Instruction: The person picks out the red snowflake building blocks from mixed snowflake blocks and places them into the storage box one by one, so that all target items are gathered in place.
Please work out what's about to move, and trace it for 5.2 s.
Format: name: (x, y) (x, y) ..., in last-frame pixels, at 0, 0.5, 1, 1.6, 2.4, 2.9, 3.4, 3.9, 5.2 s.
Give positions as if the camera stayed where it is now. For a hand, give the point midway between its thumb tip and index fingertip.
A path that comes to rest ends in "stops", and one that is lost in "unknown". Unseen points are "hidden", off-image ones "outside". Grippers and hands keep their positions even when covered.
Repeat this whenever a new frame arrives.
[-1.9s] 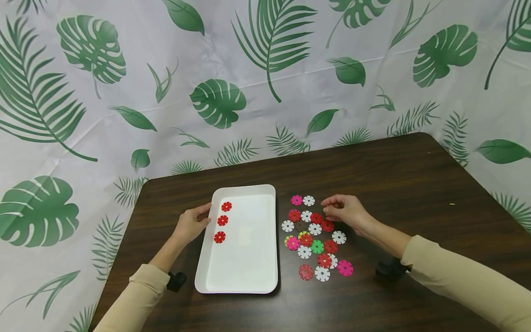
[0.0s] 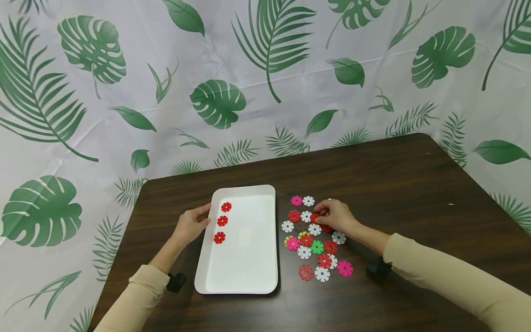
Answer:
red snowflake block: (315, 218) (315, 218) (315, 218) (316, 219) (312, 215) (295, 213) (266, 216) (242, 229) (215, 248)
right hand: (318, 216) (318, 217) (317, 218) (318, 217) (314, 212) (298, 211) (270, 213) (246, 225) (219, 245)

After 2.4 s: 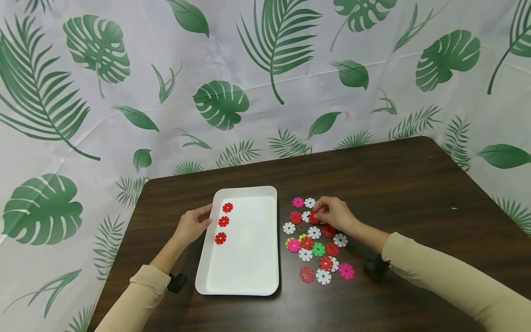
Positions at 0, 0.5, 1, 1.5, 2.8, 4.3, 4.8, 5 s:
red snowflake block: (314, 218) (297, 216) (269, 219) (245, 231) (218, 250) stops
right hand: (317, 214) (300, 213) (272, 216) (248, 227) (221, 247) stops

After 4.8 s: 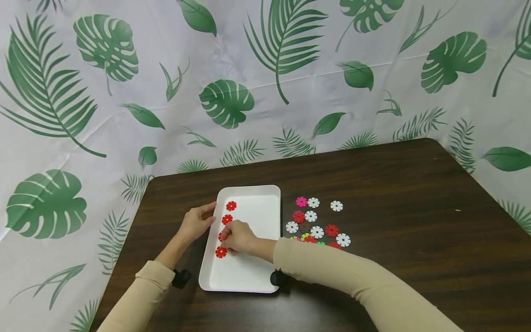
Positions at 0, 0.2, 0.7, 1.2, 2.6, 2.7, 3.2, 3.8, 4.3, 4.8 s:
right hand: (225, 244) (225, 244) (241, 231) (270, 217) (332, 220) (332, 222) (331, 228) (332, 230) (333, 227) (335, 224)

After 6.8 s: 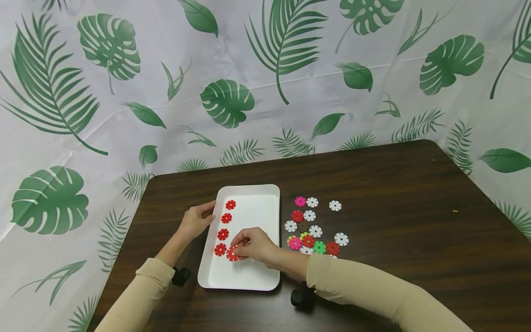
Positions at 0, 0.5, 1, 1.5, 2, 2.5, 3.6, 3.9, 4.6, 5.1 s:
red snowflake block: (233, 254) (219, 263) (217, 266) (215, 268) stops
right hand: (235, 250) (223, 258) (219, 261) (218, 264) (219, 264) (219, 263) (271, 217) (294, 217) (322, 226) (332, 236)

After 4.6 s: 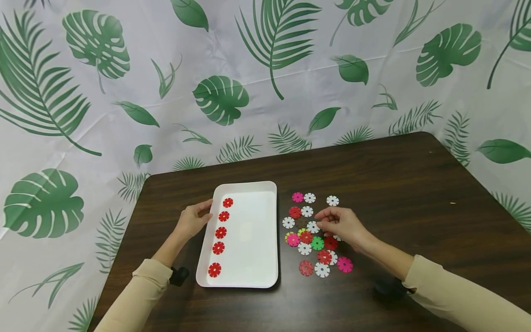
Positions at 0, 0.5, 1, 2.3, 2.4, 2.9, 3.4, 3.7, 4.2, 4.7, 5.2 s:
right hand: (320, 222) (330, 232) (330, 239) (332, 244) (332, 244) (334, 244) (334, 244) (335, 244) (335, 243) (335, 239) (328, 230)

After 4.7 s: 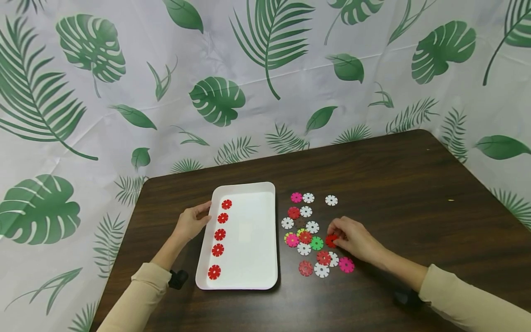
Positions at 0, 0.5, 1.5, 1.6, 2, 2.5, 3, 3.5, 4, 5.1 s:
red snowflake block: (332, 241) (327, 233) (261, 200) (254, 197) (238, 194) (239, 197) (241, 201) stops
right hand: (334, 239) (327, 230) (264, 196) (257, 193) (242, 191) (242, 194) (246, 198) (247, 197) (247, 196) (277, 188)

